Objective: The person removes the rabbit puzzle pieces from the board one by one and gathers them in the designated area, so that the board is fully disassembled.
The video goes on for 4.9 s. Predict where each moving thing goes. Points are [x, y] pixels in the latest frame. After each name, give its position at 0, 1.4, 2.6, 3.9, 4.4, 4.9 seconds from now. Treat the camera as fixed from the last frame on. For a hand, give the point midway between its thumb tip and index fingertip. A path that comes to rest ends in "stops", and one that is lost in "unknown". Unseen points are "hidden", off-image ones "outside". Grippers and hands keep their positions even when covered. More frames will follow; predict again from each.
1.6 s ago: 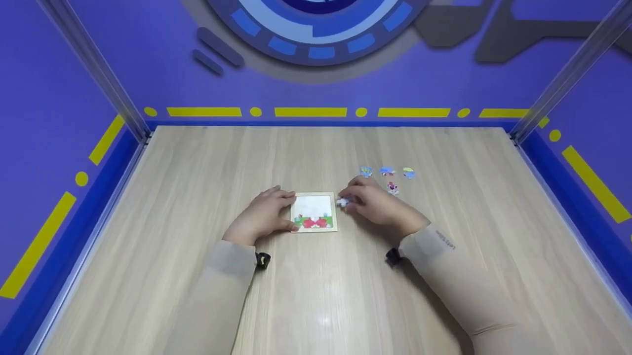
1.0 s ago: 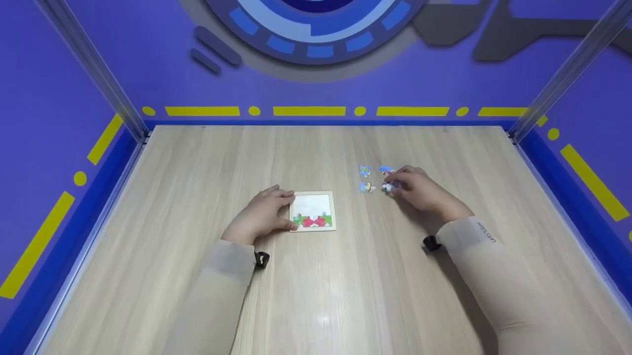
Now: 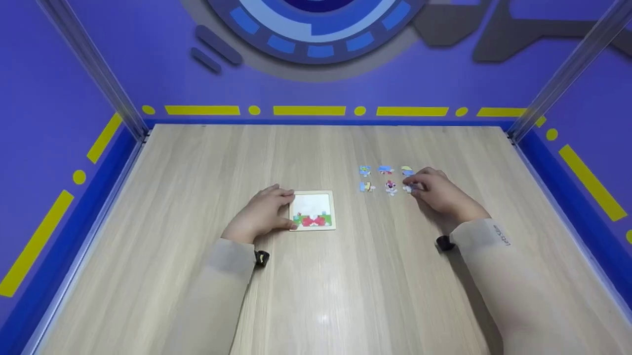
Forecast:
green puzzle piece: [297, 220] [297, 220] [298, 219] [305, 212] [342, 212] [362, 208]
right hand: [411, 191] [307, 212] [306, 223] [312, 219] [349, 215] [367, 211]

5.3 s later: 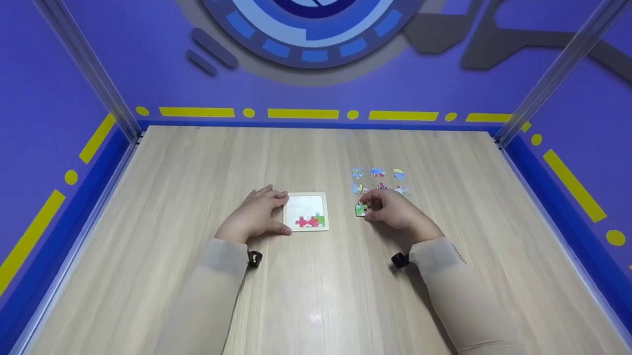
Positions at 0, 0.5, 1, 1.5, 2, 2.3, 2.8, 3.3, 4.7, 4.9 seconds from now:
red puzzle piece: [306, 222] [306, 222] [306, 222] [306, 222] [304, 222] [305, 221] [305, 221] [317, 212] [384, 209] [385, 210]
right hand: [365, 214] [365, 209] [330, 207] [308, 215] [309, 226] [310, 224] [309, 224] [319, 215] [386, 212] [387, 214]

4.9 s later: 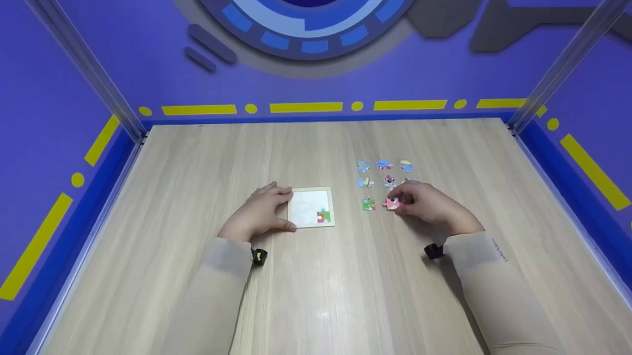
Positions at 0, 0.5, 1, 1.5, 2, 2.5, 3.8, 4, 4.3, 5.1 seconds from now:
green and red puzzle piece: [324, 216] [324, 216] [324, 216] [324, 216] [324, 216] [325, 215] [324, 214] [332, 215] [366, 206] [401, 198]
right hand: [395, 207] [395, 205] [374, 199] [336, 194] [325, 210] [325, 218] [324, 218] [334, 216] [362, 210] [399, 202]

